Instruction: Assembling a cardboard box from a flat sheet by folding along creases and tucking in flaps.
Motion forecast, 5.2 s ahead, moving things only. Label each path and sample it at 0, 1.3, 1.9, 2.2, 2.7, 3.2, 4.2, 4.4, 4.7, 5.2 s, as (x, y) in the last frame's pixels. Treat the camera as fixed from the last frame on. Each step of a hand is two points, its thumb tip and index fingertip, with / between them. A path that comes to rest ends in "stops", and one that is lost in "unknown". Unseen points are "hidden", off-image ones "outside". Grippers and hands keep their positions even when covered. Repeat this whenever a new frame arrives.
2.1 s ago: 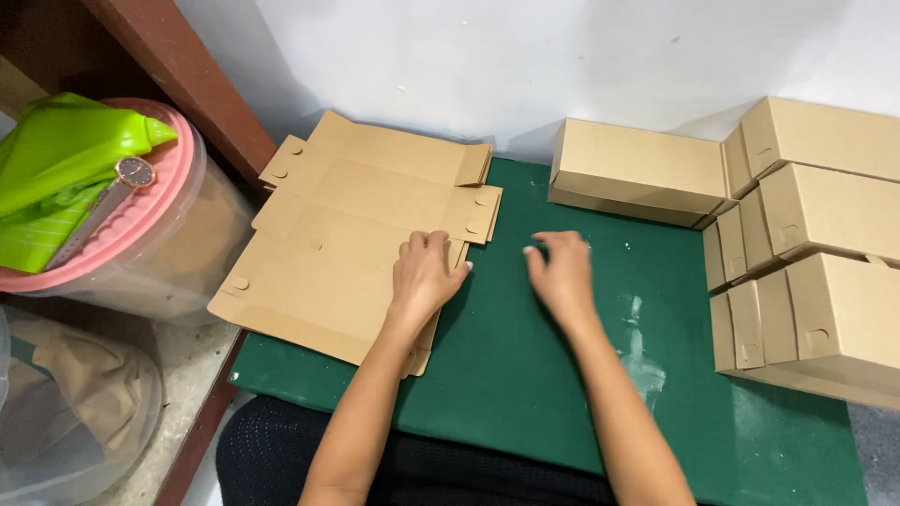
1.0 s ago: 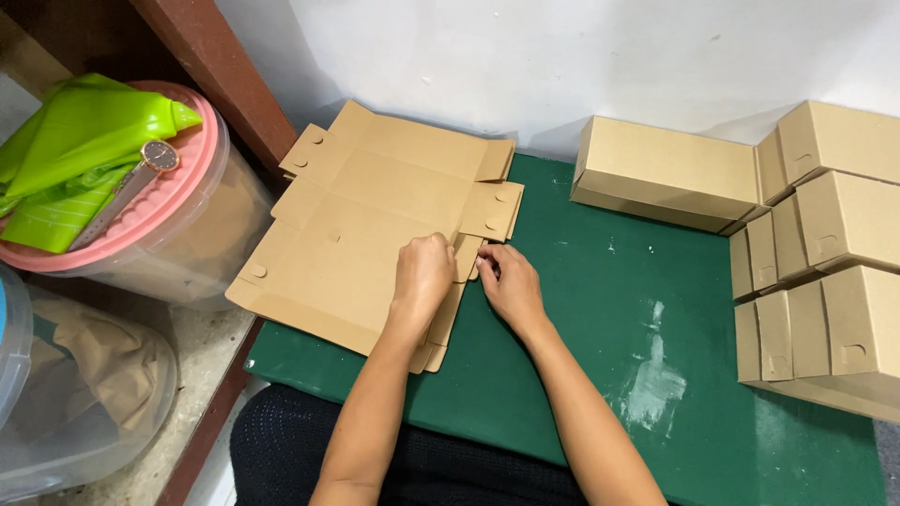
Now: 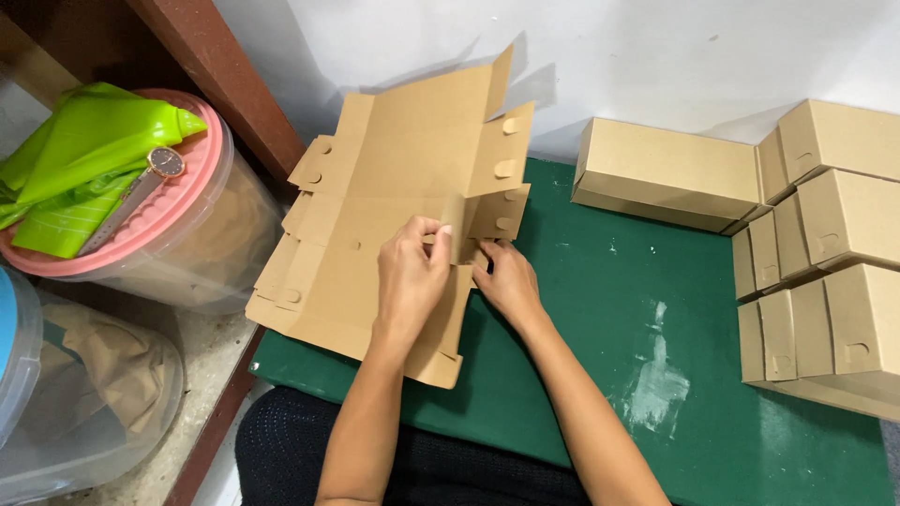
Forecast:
brown die-cut cardboard box sheet: (401, 218) (578, 248) (595, 250) stops
left hand: (442, 232)/(441, 235) (474, 275)/(460, 235) (473, 270)/(472, 246) (501, 295)/(500, 282) (488, 350)/(482, 341) (476, 334)/(478, 324) (531, 373)/(538, 358) (537, 374)/(537, 362) (532, 374)/(543, 355) (534, 381)/(542, 352)
right hand: (466, 264)/(478, 244) (671, 271)/(686, 295) (574, 404)/(584, 362) (579, 389)/(579, 376) (586, 361)/(593, 362) (582, 361)/(596, 348) (622, 404)/(629, 374) (612, 403)/(628, 374) (540, 398)/(549, 360) (623, 414)/(643, 375)

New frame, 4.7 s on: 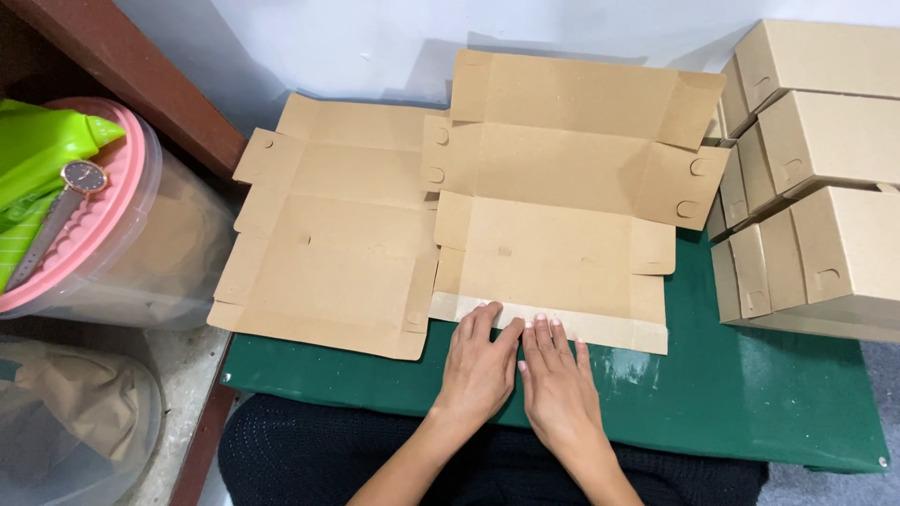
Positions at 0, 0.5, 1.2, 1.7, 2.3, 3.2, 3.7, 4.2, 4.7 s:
left hand: (510, 343)/(519, 323) (513, 350)/(517, 320) (520, 355)/(522, 324) (522, 359)/(524, 323) (519, 353)/(523, 322) (518, 355)/(522, 321) (518, 353)/(513, 311) (510, 333)/(513, 315) (502, 318)/(512, 316)
right hand: (522, 365)/(528, 326) (606, 370)/(623, 328) (552, 372)/(556, 328) (569, 362)/(578, 327) (585, 366)/(585, 329) (556, 363)/(558, 325) (580, 356)/(594, 322) (572, 345)/(572, 324) (569, 339)/(570, 320)

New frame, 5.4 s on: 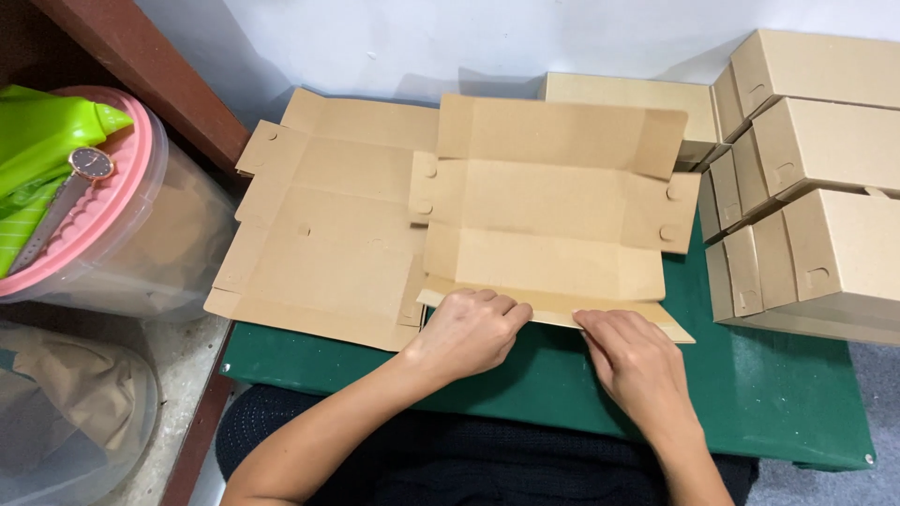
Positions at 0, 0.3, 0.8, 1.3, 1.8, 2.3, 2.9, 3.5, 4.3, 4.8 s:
left hand: (507, 323)/(516, 315) (486, 277)/(485, 275) (450, 238)/(439, 251) (527, 265)/(527, 236) stops
right hand: (585, 330)/(576, 324) (599, 294)/(585, 283) (574, 245)/(568, 229) (537, 260)/(534, 242) (572, 268)/(609, 243) (534, 270)/(543, 241) (588, 261)/(614, 238) (567, 268)/(574, 241) (544, 272)/(552, 243) (587, 270)/(603, 246)

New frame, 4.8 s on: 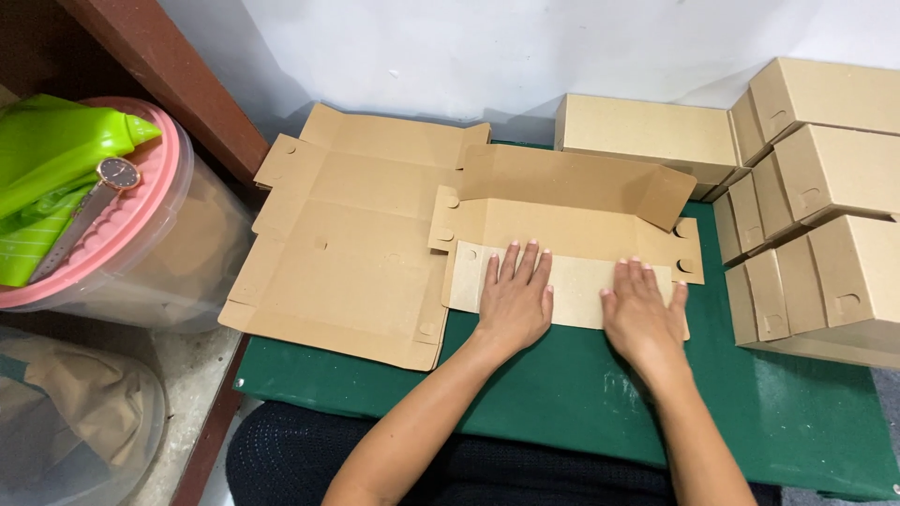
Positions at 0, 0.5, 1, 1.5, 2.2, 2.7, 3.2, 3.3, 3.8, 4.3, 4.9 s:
brown die-cut cardboard box sheet: (567, 243) (568, 247) (571, 262) (573, 275) (575, 283) (577, 283) (580, 293) stops
left hand: (549, 289)/(547, 256) (551, 292)/(557, 262) (551, 310)/(557, 280) (556, 320)/(557, 297) (548, 291)/(523, 250) (551, 295)/(522, 249) (552, 293)/(514, 252) (545, 296)/(520, 267) (551, 293)/(553, 260) (556, 266)/(551, 239) (554, 263)/(548, 235)
right hand: (605, 291)/(620, 266) (596, 290)/(606, 264) (579, 313)/(580, 294) (582, 214)/(596, 183) (605, 238)/(602, 215) (624, 231)/(631, 188) (631, 275)/(629, 269) (622, 287)/(620, 277) (606, 286)/(609, 271) (571, 266)/(583, 243) (595, 264)/(598, 242)

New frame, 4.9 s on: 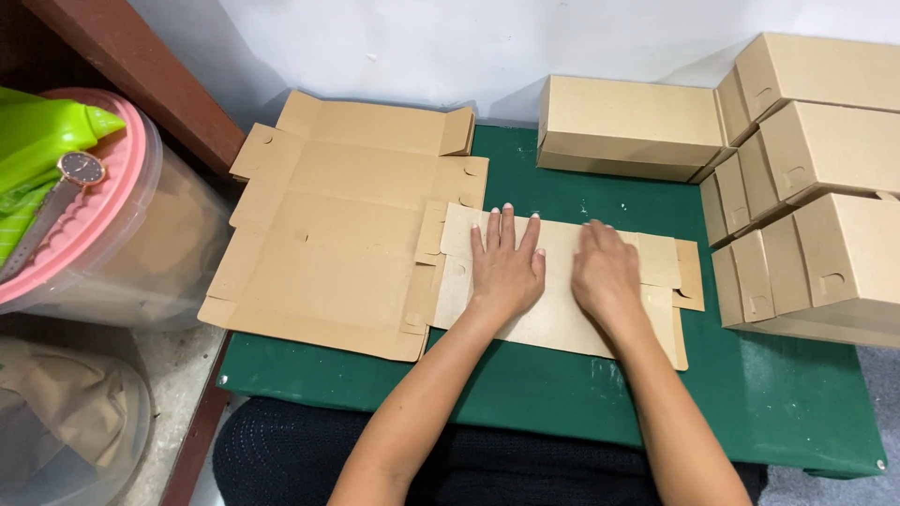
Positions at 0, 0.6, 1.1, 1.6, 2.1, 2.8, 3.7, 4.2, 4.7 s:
left hand: (539, 251)/(534, 222) (540, 252)/(535, 221) (545, 255)/(544, 225) (583, 270)/(584, 239) (599, 281)/(588, 245) (598, 278)/(584, 242) stops
right hand: (582, 251)/(585, 228) (573, 253)/(583, 227) (590, 254)/(600, 231) (607, 258)/(616, 239) (610, 295)/(622, 272) (614, 332)/(627, 303) (611, 250)/(620, 229) (617, 345)/(629, 304) (604, 314)/(620, 280)

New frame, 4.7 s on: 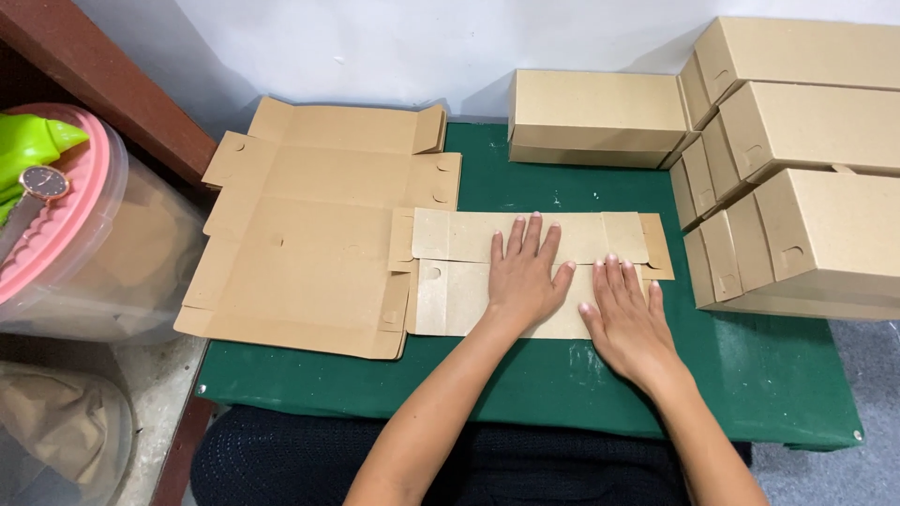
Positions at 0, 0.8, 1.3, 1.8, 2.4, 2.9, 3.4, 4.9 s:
brown die-cut cardboard box sheet: (533, 268) (533, 268) (533, 268) (537, 270) (535, 270) (535, 273) (537, 272) (505, 257)
left hand: (571, 264)/(556, 231) (569, 262)/(555, 230) (572, 264)/(556, 230) (561, 264)/(557, 230) (487, 253)/(463, 226) (486, 339)/(460, 295) (506, 273)/(493, 232) (385, 253)/(383, 236)
right hand: (580, 302)/(596, 267) (592, 308)/(601, 275) (587, 300)/(600, 267) (564, 237)/(568, 211) (554, 240)/(567, 214) (554, 240)/(568, 214) (552, 243)/(564, 216) (623, 254)/(631, 242)

